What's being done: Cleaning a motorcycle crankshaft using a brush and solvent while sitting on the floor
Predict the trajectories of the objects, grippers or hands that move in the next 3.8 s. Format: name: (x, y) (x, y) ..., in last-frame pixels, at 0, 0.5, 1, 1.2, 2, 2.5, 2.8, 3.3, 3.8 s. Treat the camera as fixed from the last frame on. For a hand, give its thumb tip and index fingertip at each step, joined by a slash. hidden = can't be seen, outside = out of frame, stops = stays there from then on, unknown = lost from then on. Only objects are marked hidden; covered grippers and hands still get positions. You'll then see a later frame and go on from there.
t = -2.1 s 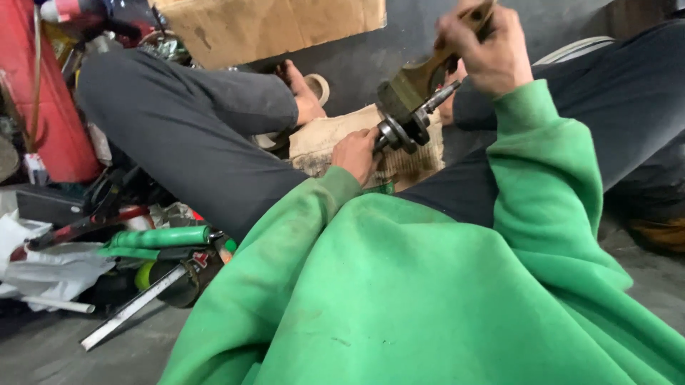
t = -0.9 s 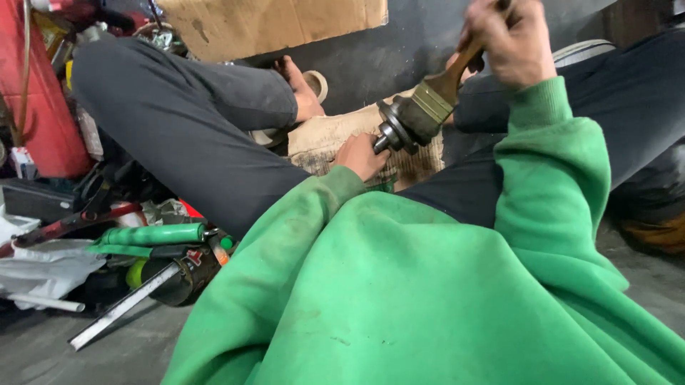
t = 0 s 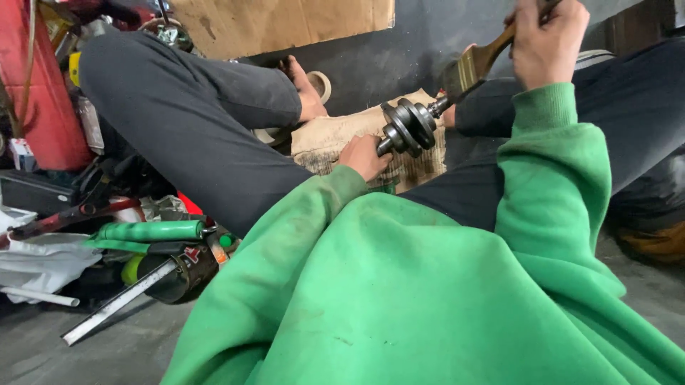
steel motorcycle crankshaft: (409, 127) (416, 116) (413, 100) (427, 116) (439, 134) (428, 139) stops
wooden-handled paintbrush: (482, 60) (423, 34) (389, 68) (411, 81) (459, 101) (478, 80) hidden hidden hidden
green plastic bottle: hidden (220, 266) (220, 266) (220, 266) (256, 223) (157, 174) hidden (615, 100) (641, 93)
left hand: (385, 160)/(379, 154) (385, 134)/(389, 133) (247, 156)/(246, 130) (199, 234)/(192, 235) (223, 200)/(228, 211) outside/(7, 138) (412, 137)/(438, 84) (388, 134)/(417, 100) (389, 131)/(419, 98)
right hand: outside/(512, 17) (447, 37)/(438, 22) (414, 68)/(403, 61) (432, 84)/(421, 81) (454, 110)/(443, 100) (463, 112)/(453, 109) stops

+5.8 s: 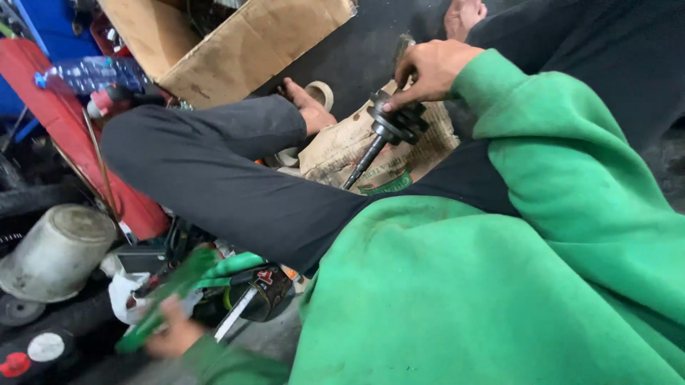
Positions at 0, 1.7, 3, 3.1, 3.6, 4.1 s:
steel motorcycle crankshaft: (395, 120) (391, 112) (413, 122) (409, 129) (407, 133) (409, 128)
wooden-handled paintbrush: (405, 53) (396, 46) (443, 103) (427, 89) (406, 81) (398, 84)
left hand: (168, 301)/(151, 302) (366, 161)/(349, 136) (389, 168)/(383, 143) (389, 169)/(383, 144) (393, 165)/(389, 162) (394, 161)/(388, 160)
right hand: (390, 108)/(410, 82) (407, 76)/(392, 65) (451, 51)/(453, 68) (454, 30)/(452, 48) (415, 23)/(416, 44) (419, 35)/(416, 64)

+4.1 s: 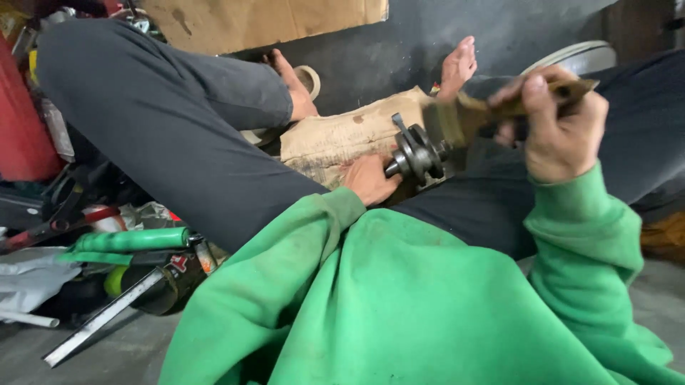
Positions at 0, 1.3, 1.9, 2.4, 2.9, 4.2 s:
steel motorcycle crankshaft: (418, 153) (401, 116) (392, 119) (398, 114) (394, 118) (400, 121)
wooden-handled paintbrush: (485, 114) (518, 100) (495, 119) (523, 103) (524, 128) (497, 101)
left hand: (395, 178)/(385, 175) (401, 158)/(396, 165) (397, 162)/(381, 173) (400, 162)/(395, 170) (393, 158)/(389, 159) (385, 154)/(382, 133)
right hand: (530, 83)/(513, 105) (554, 92)/(543, 90) (512, 142)/(512, 130) (551, 137)/(542, 120) (582, 169)/(574, 165) (568, 45)/(545, 38)

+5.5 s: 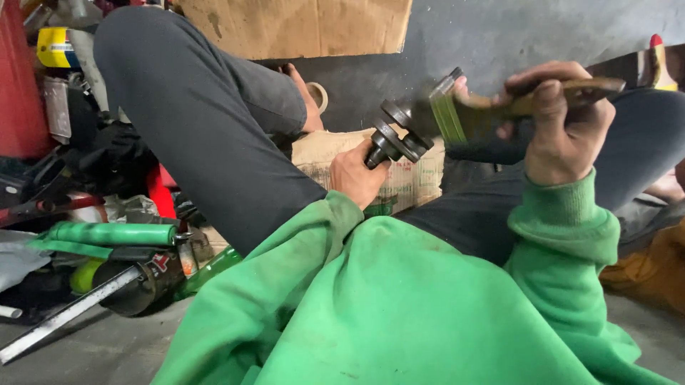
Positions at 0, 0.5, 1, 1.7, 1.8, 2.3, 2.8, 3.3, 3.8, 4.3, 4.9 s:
steel motorcycle crankshaft: (400, 133) (400, 130) (393, 131) (404, 146) (406, 153) (409, 161) (408, 166) (406, 163) (405, 164) (403, 169) (410, 173)
wooden-handled paintbrush: (487, 111) (495, 73) (462, 114) (477, 119) (467, 130) (483, 120) (397, 110) (442, 108) (484, 131) (465, 139) (466, 134)
left hand: (383, 166)/(379, 149) (382, 164)/(378, 154) (383, 163)/(375, 165) (382, 176)/(379, 169) (382, 181)/(380, 170) (378, 190)/(381, 166) (377, 192)/(380, 168) (385, 191)/(376, 172) (386, 196)/(378, 175) (391, 191)/(377, 179) (375, 172)/(376, 160)
right hand: (538, 89)/(517, 85) (523, 90)/(519, 72) (474, 110)/(461, 101) (485, 122)/(476, 103) (494, 123)/(481, 108) (499, 105)/(492, 109) (397, 102)/(397, 97) (456, 90)/(451, 88) (511, 91)/(509, 96) (502, 99)/(492, 110) (502, 106)/(503, 105)

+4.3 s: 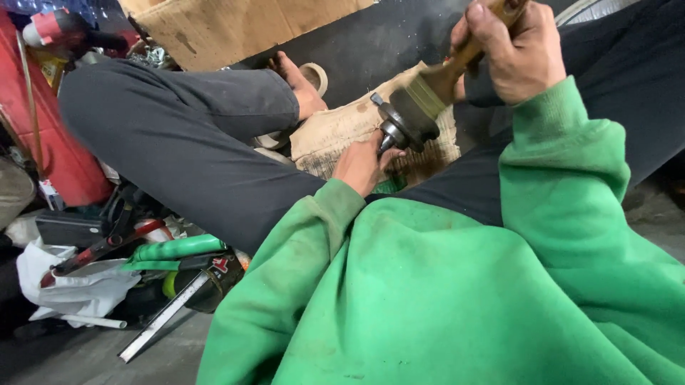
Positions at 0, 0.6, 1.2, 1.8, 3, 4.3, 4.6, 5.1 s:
steel motorcycle crankshaft: (405, 124) (415, 125) (422, 123) (421, 121) (412, 118) (411, 123) (401, 114) (398, 116)
wooden-handled paintbrush: (447, 75) (444, 70) (441, 82) (427, 83) (449, 62) (461, 59) (456, 65) (464, 97)
left hand: (398, 152)/(382, 144) (377, 137)/(375, 124) (374, 150)/(373, 129) (378, 147)/(375, 136) (379, 150)/(373, 139) (381, 149)/(377, 144) (370, 132)/(365, 118) (362, 142)/(368, 127)
right hand: (476, 9)/(470, 27) (477, 20)/(479, 16) (465, 32)/(460, 45) (439, 67)/(441, 85) (473, 13)/(469, 32) (512, 18)/(502, 24) (515, 24)/(539, 13) (474, 33)/(469, 36)

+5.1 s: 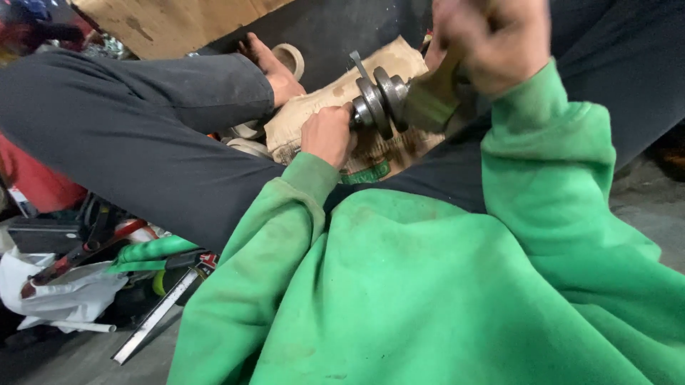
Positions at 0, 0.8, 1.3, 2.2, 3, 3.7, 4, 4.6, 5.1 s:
wooden-handled paintbrush: (443, 83) (443, 27) (460, 74) (446, 48) (448, 51) (449, 61) (444, 55) (458, 57) (444, 55)
left hand: (343, 133)/(349, 117) (355, 130)/(352, 120) (356, 132)/(351, 120) (357, 131)/(350, 120) (356, 132)/(349, 120) (355, 133)/(349, 120) (356, 132)/(351, 119) (355, 135)/(348, 125) (344, 132)/(342, 124)
right hand: (451, 13)/(445, 16) outside outside/(477, 27) outside/(479, 2) outside/(473, 27) outside/(477, 31) outside/(475, 29) outside/(493, 7) (474, 20)/(476, 30)

